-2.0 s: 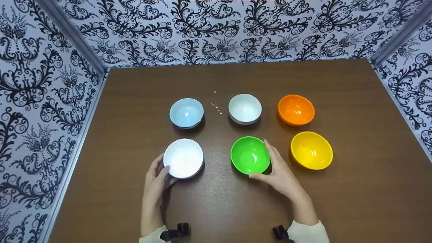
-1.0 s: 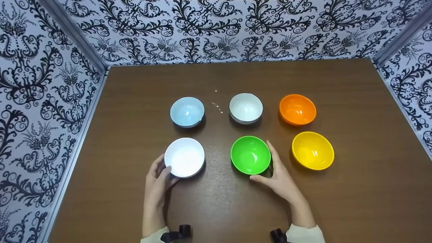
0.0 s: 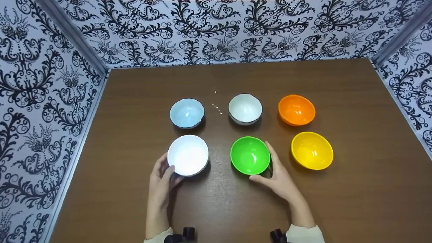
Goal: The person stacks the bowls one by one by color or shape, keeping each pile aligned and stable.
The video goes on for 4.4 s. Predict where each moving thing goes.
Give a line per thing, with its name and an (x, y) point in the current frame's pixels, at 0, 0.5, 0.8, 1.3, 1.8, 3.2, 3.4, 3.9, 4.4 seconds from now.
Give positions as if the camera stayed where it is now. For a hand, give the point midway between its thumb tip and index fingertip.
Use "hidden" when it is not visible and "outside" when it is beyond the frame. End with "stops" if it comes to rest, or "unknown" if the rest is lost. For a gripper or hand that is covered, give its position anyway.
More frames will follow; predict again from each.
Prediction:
large white bowl: (188, 155) (190, 154) (193, 153) (198, 152) (212, 150) (235, 151) (237, 150) (240, 150) (246, 151)
left hand: (173, 162) (175, 160) (177, 159) (182, 158) (195, 154) (218, 152) (220, 152) (223, 150) (229, 147)

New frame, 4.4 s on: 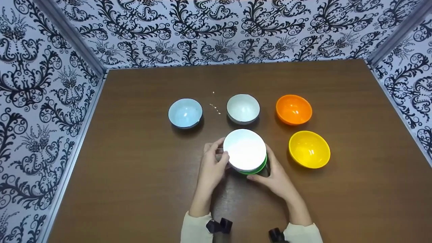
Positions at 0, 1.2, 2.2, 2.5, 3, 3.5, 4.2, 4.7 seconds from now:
left hand: (228, 146) (230, 149) (230, 148) (230, 148) (230, 149) (228, 149) (207, 148) (187, 142)

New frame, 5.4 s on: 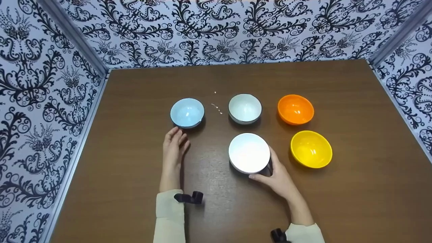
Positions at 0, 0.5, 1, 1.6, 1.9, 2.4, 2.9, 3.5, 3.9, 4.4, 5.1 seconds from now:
light blue bowl: (187, 113) (187, 113) (187, 113) (187, 113) (187, 113) (187, 113) (186, 115) (186, 112) (188, 109) (198, 109) (218, 119)
left hand: (180, 131) (177, 127) (175, 122) (175, 121) (176, 122) (176, 122) (175, 123) (174, 121) (175, 118) (183, 117) (201, 122)

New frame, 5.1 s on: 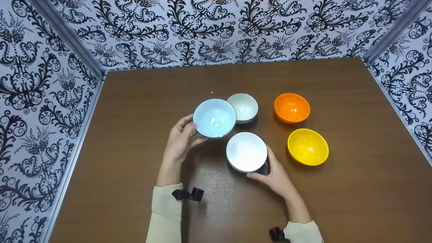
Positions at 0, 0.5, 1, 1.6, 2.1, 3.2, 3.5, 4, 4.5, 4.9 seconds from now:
light blue bowl: (215, 118) (231, 130) (238, 136) (242, 142) (244, 147) (247, 150) stops
left hand: (198, 122) (214, 128) (222, 132) (227, 135) (229, 136) (235, 134) stops

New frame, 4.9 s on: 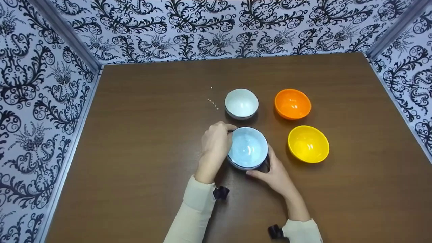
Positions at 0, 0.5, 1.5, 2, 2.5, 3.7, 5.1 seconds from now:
left hand: (235, 131) (235, 131) (230, 135) (230, 136) (229, 139) (236, 152) (236, 153)

